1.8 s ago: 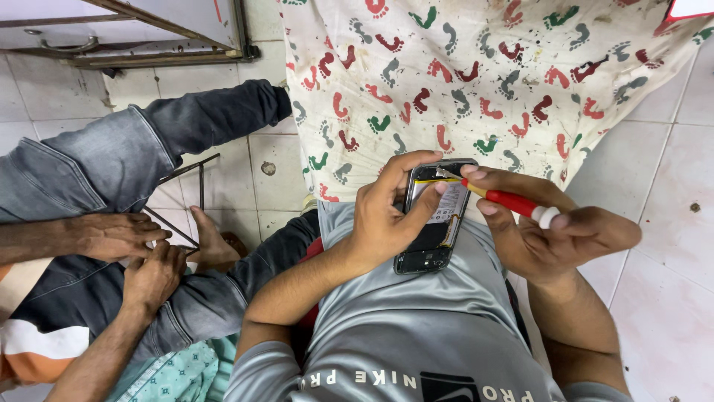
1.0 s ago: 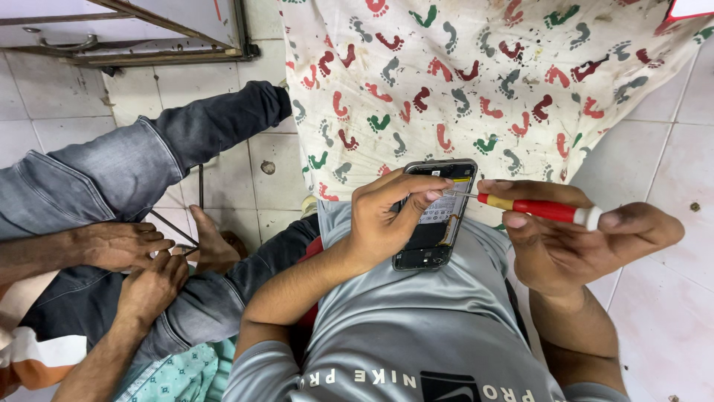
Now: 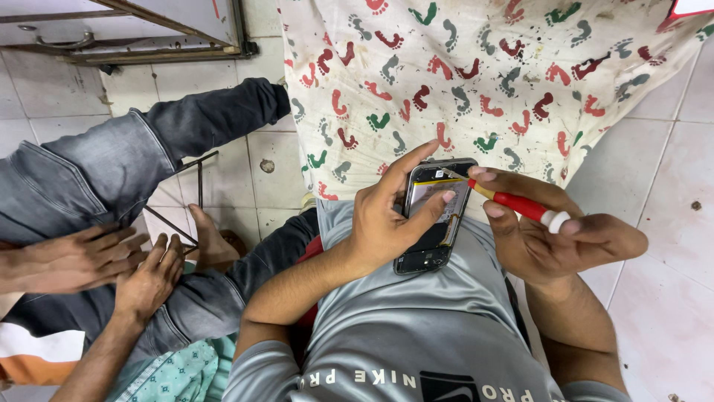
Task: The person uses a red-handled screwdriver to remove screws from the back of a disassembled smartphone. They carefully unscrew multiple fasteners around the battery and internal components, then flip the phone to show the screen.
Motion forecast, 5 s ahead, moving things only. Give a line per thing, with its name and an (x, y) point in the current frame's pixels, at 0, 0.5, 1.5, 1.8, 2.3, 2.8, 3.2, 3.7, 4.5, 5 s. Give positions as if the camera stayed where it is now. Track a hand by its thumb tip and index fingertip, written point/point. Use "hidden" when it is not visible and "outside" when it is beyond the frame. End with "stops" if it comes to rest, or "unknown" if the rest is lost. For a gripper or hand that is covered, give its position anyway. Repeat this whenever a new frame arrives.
red-handled screwdriver: (507, 200) (489, 200) (478, 204) (477, 204) (522, 188) (514, 203) (532, 212) (523, 213) (534, 204) (515, 206)
left hand: (445, 195)/(431, 140) (432, 185)/(427, 156) (431, 184)/(426, 159) (428, 185)/(424, 158) (444, 202)/(442, 180) (443, 207)/(440, 196) (439, 209)/(432, 199) (436, 204)/(430, 195) (451, 205)/(439, 152) (447, 202)/(432, 141)
right hand: (490, 199)/(544, 199) (456, 196)/(541, 214) (451, 202)/(482, 210) (448, 200)/(497, 206) (512, 194)/(585, 194) (503, 200)/(534, 177) (522, 209)/(526, 196) (520, 215)/(591, 203) (509, 207)/(593, 219) (496, 202)/(565, 220)

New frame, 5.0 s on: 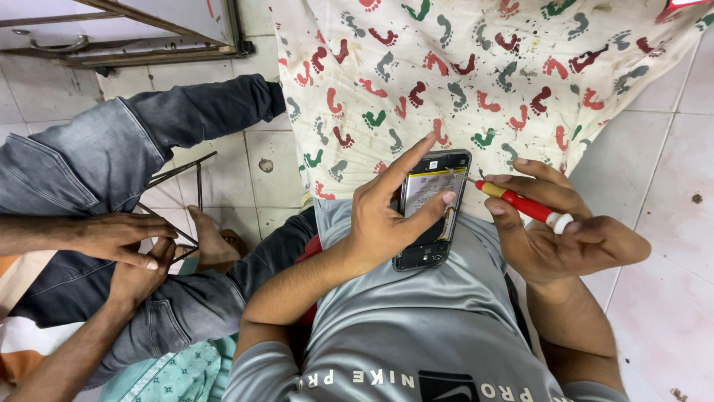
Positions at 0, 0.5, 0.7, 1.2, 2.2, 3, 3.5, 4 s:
red-handled screwdriver: (513, 200) (480, 200) (470, 201) (470, 209) (488, 205) (526, 200) (527, 223) (510, 228)
left hand: (444, 197)/(428, 135) (424, 172)/(414, 132) (424, 172)/(416, 139) (428, 172)/(425, 149) (428, 173)/(426, 152) (433, 200)/(430, 194) (429, 196)/(430, 191) (435, 192)/(438, 182)
right hand: (494, 197)/(563, 214) (459, 205)/(514, 209) (446, 199)/(483, 190) (453, 212)/(488, 221) (453, 203)/(489, 197) (514, 194)/(584, 200) (509, 218)/(531, 207) (495, 220)/(524, 219)

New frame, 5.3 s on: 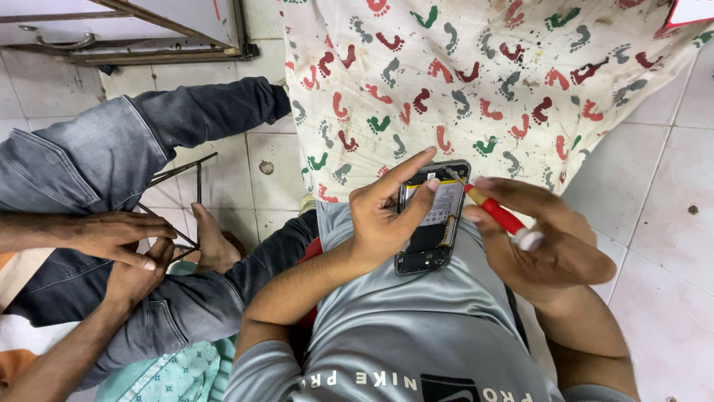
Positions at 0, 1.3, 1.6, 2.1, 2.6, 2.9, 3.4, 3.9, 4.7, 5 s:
black smartphone with back cover removed: (432, 218) (434, 218) (433, 216) (434, 215) (431, 217) (433, 219) (433, 221) (424, 213) (418, 203) (415, 204)
red-handled screwdriver: (493, 208) (528, 201) (520, 203) (516, 208) (531, 215) (532, 214) (526, 213) (546, 217) (455, 226) (484, 219)
left hand: (429, 187)/(426, 152) (434, 194)/(437, 164) (442, 203)/(441, 186) (441, 205)/(438, 187) (435, 206)/(430, 196) (436, 209)/(429, 197) (440, 207)/(434, 196) (426, 172)/(422, 155) (403, 149)/(414, 141) (401, 151)/(412, 144)
right hand: (472, 214)/(537, 219) (510, 190)/(583, 205) (511, 205)/(587, 207) (507, 207)/(584, 214) (520, 214)/(594, 202) (521, 217)/(599, 206) (518, 212)/(598, 212) (534, 210)/(604, 216) (458, 223)/(501, 211) (486, 213)/(536, 209)

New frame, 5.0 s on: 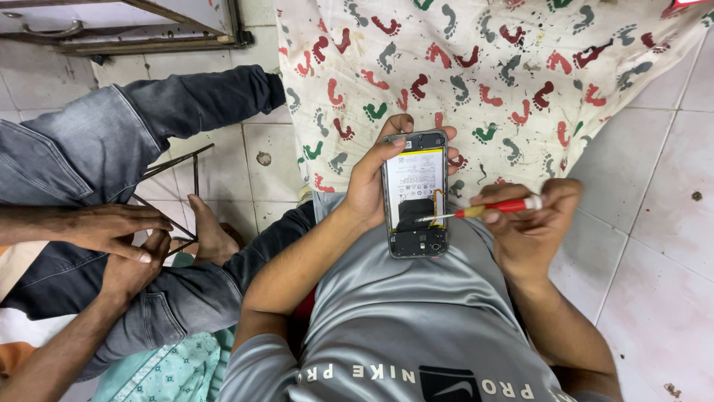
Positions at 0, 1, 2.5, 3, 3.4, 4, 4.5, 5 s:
black smartphone with back cover removed: (415, 194) (422, 204) (420, 207) (418, 209) (420, 211) (426, 209) stops
red-handled screwdriver: (486, 209) (515, 202) (503, 192) (491, 193) (496, 190) (538, 184) (550, 216) (531, 200)
left hand: (401, 139)/(412, 131) (413, 168)/(427, 145) (432, 165)/(425, 150) (430, 167)/(422, 152) (434, 166)/(422, 150) (451, 198)/(452, 186) (445, 193)/(449, 183) (443, 185)/(444, 177)
right hand: (489, 203)/(541, 198) (496, 198)/(577, 228) (464, 181)/(558, 193) (472, 193)/(535, 203) (463, 196)/(545, 211) (539, 181)/(605, 185) (538, 219)/(567, 197) (527, 207)/(576, 205)

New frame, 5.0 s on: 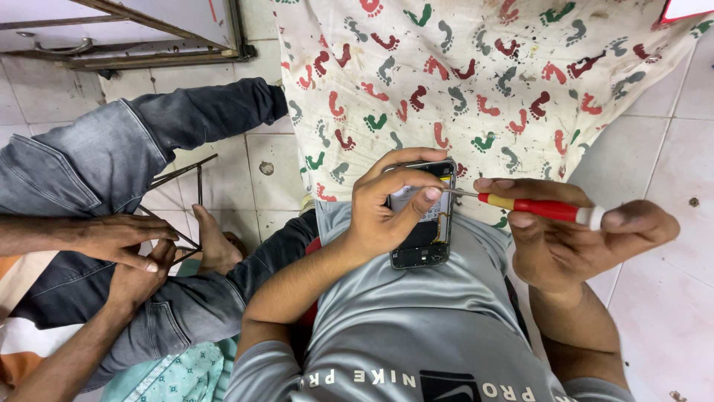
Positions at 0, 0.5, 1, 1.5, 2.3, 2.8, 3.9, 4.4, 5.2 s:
red-handled screwdriver: (522, 205) (510, 196) (518, 193) (510, 199) (533, 220) (525, 215) (512, 203) (507, 201) (491, 191)
left hand: (438, 192)/(439, 184) (438, 186)/(443, 176) (435, 187)/(434, 137) (438, 189)/(438, 140) (442, 194)/(447, 182) (445, 197)/(453, 175) (440, 192)/(439, 144) (439, 193)/(438, 142) (426, 176)/(403, 124)
right hand: (519, 212)/(565, 210) (509, 194)/(585, 194) (512, 181)/(589, 212) (494, 203)/(572, 228) (528, 210)/(551, 201) (526, 210)/(553, 197) (496, 204)/(514, 197) (496, 209)/(527, 213) (472, 193)/(549, 211)

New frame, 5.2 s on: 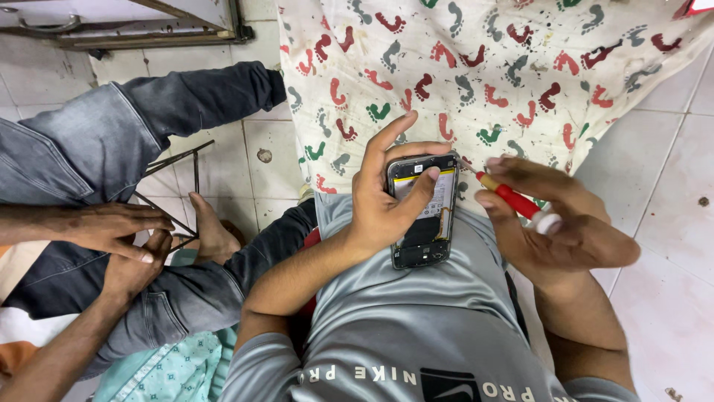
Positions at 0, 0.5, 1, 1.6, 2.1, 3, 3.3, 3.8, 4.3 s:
black smartphone with back cover removed: (422, 211) (420, 210) (420, 208) (417, 204) (407, 182) (445, 157) (450, 156) (432, 160) (430, 160)
red-handled screwdriver: (507, 193) (504, 195) (491, 188) (528, 153) (476, 106) (476, 106) hidden hidden hidden
left hand: (429, 171)/(407, 117) (427, 171)/(401, 119) (426, 166)/(404, 119) (424, 158)/(411, 117) (410, 131)/(412, 106) (400, 146)/(427, 141) (402, 148)/(440, 150) (377, 129)/(459, 120) (378, 126)/(459, 129)
right hand: (479, 190)/(560, 210) (471, 187)/(562, 198) (460, 183)/(530, 203) (519, 150)/(592, 145) (464, 157)/(478, 123) (476, 168)/(498, 147) (485, 167)/(498, 152) (459, 197)/(484, 175) (427, 245)/(437, 214)

